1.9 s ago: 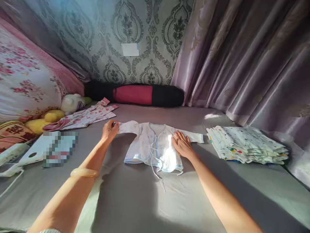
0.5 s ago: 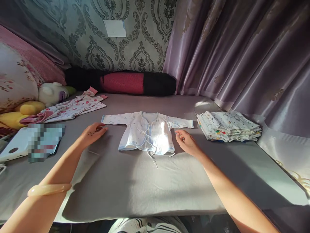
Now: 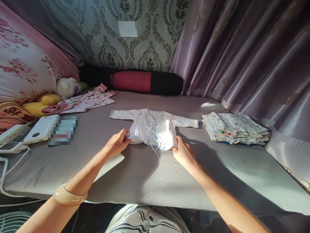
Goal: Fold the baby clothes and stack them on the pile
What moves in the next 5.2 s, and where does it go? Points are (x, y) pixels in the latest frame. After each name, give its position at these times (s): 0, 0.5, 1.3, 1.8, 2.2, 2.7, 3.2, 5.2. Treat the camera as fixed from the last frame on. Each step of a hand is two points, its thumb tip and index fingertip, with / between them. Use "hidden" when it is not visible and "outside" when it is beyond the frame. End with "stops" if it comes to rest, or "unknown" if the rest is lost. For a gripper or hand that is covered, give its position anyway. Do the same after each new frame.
left hand: (130, 139)/(130, 134) (122, 140)/(127, 138) (148, 139)/(149, 144) (147, 139)/(147, 140) (145, 139)/(146, 141) (150, 136)/(151, 141) (149, 134)/(153, 135) (128, 136)/(131, 130)
right hand: (176, 147)/(175, 139) (181, 147)/(177, 141) (160, 143)/(158, 147) (155, 142)/(158, 140) (158, 140)/(158, 140) (158, 133)/(159, 135) (154, 134)/(153, 134) unknown

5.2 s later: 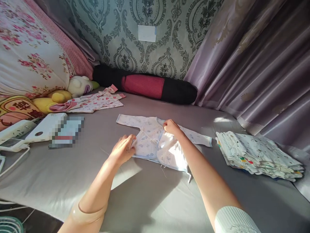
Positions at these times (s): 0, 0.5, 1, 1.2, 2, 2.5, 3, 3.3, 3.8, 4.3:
left hand: (133, 147)/(136, 141) (157, 147)/(154, 150) (158, 150)/(155, 152) (157, 150)/(155, 153) (157, 150)/(162, 144) (163, 156)/(164, 144) (163, 156)/(163, 144) (164, 156)/(164, 144) (161, 153)/(161, 141) (162, 152)/(161, 141)

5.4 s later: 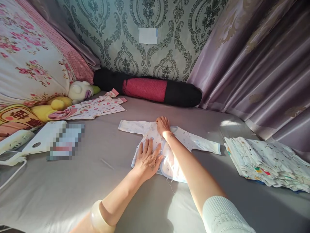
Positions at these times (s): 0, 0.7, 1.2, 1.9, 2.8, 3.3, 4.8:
left hand: (160, 157)/(160, 145) (145, 149)/(149, 141) (134, 144)/(136, 140) (158, 159)/(164, 153) (166, 170)/(169, 159) (174, 155)/(169, 158) (189, 146)/(187, 136)
right hand: (160, 123)/(156, 122) (168, 142)/(168, 135) (163, 148)/(166, 138) (159, 165)/(163, 151) (180, 155)/(184, 145) (184, 152)/(184, 146) (211, 151)/(212, 147)

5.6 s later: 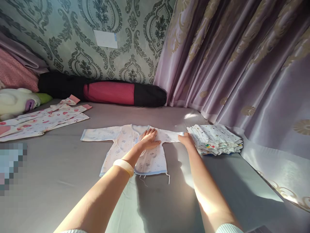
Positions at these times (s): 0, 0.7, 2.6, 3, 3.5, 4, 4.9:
left hand: (159, 142)/(158, 132) (160, 142)/(158, 132) (134, 140)/(133, 135) (133, 141)/(133, 135) (132, 141)/(133, 133) (131, 143)/(136, 133) (134, 141)/(137, 136)
right hand: (179, 137)/(180, 136) (175, 126)/(175, 125) unknown

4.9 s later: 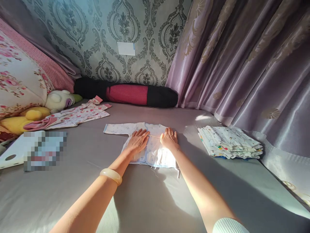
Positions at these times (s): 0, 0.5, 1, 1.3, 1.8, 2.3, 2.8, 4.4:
left hand: (147, 137)/(149, 133) (149, 138)/(150, 134) (151, 140)/(150, 134) (151, 141)/(150, 134) (145, 136)/(145, 131) (143, 136)/(144, 132) (138, 134)/(140, 134) (109, 128)/(103, 128)
right hand: (163, 133)/(166, 128) (162, 133)/(164, 128) (156, 132)/(158, 127) (156, 130)/(159, 125) (149, 129)/(153, 125) (149, 131)/(152, 125) (141, 130)/(141, 124) (133, 131)/(136, 125)

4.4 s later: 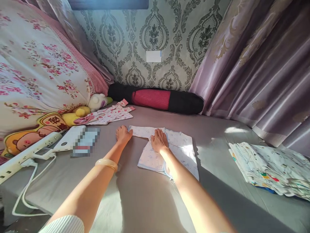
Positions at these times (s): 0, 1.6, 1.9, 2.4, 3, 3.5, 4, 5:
left hand: (131, 130)/(126, 129) (152, 121)/(151, 123) (154, 125)/(154, 127) (165, 132)/(165, 135) (155, 139)/(158, 132) (160, 141)/(163, 135) (164, 139)/(163, 134) (167, 140)/(167, 134)
right hand: (153, 136)/(156, 130) (160, 132)/(157, 129) (173, 134)/(169, 129) (173, 134)/(168, 134) (172, 139)/(170, 134) (178, 137)/(177, 132) (180, 138)/(177, 134) (173, 140)/(172, 135)

